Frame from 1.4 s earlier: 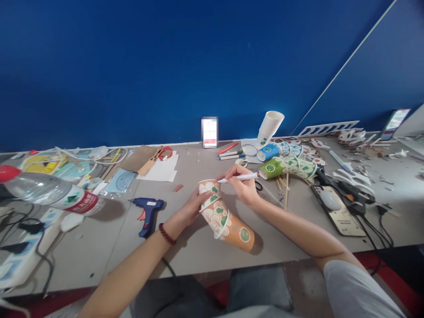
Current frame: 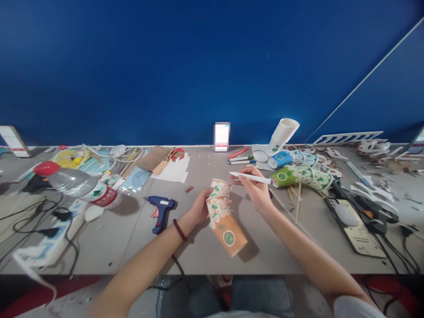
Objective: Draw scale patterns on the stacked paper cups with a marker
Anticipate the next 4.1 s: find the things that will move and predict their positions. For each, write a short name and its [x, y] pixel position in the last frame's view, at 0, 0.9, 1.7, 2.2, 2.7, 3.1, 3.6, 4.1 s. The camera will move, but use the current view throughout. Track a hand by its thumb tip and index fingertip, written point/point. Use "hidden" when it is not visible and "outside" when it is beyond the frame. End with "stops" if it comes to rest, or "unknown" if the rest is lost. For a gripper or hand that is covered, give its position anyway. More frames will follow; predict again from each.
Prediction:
white marker: [250, 178] [247, 192] [246, 193] [247, 193] stops
right hand: [239, 175]/[240, 175] [237, 190]/[235, 188] [237, 192]/[235, 190] [237, 192]/[236, 190] stops

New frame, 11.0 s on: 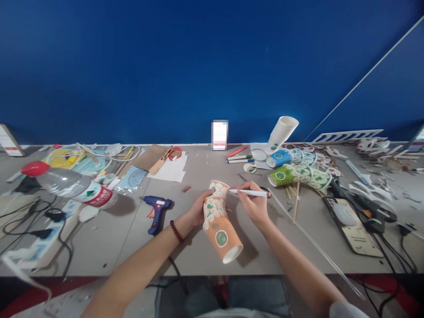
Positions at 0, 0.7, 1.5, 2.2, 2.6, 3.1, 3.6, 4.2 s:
orange stacked paper cups: [219, 223] [218, 222] [218, 223] [218, 222] [217, 221] [211, 224] [200, 218] [210, 221]
left hand: [214, 192]/[227, 199] [213, 191]/[226, 198] [213, 191]/[226, 199] [213, 191]/[226, 199] [212, 189]/[224, 197] [208, 189]/[223, 194] [207, 189]/[221, 193] [212, 189]/[215, 198]

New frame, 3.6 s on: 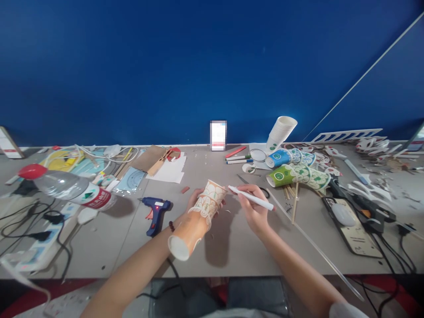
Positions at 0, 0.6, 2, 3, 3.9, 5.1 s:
orange stacked paper cups: [198, 219] [209, 222] stops
left hand: [206, 190]/[219, 194] [211, 190]/[214, 199] [216, 193]/[224, 198] [219, 193]/[225, 197] stops
right hand: [240, 194]/[239, 192] [235, 197]/[234, 193] [235, 194]/[233, 191] [233, 195]/[230, 192] [234, 196]/[231, 193] [236, 196]/[233, 195]

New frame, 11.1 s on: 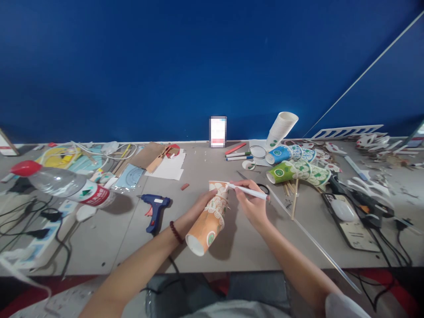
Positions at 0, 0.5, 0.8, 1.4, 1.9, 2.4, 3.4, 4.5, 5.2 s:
orange stacked paper cups: [209, 219] [209, 219] [209, 219] [208, 219] [208, 219] [208, 219] [206, 218] [217, 218] [218, 217]
white marker: [248, 191] [248, 191] [248, 192] [249, 190] [249, 190] [249, 190] [253, 189] [245, 198] [238, 197]
left hand: [218, 189]/[227, 197] [218, 189]/[227, 194] [218, 189]/[227, 195] [219, 189]/[228, 194] [218, 188]/[228, 194] [218, 189]/[228, 196] [217, 189]/[227, 198] [210, 186]/[220, 191] [209, 183]/[220, 191]
right hand: [237, 188]/[235, 188] [237, 188]/[236, 187] [237, 189]/[236, 189] [238, 188]/[238, 188] [238, 188]/[237, 189] [238, 188]/[238, 187] [243, 185]/[243, 186] [232, 197]/[234, 193] [228, 196]/[227, 193]

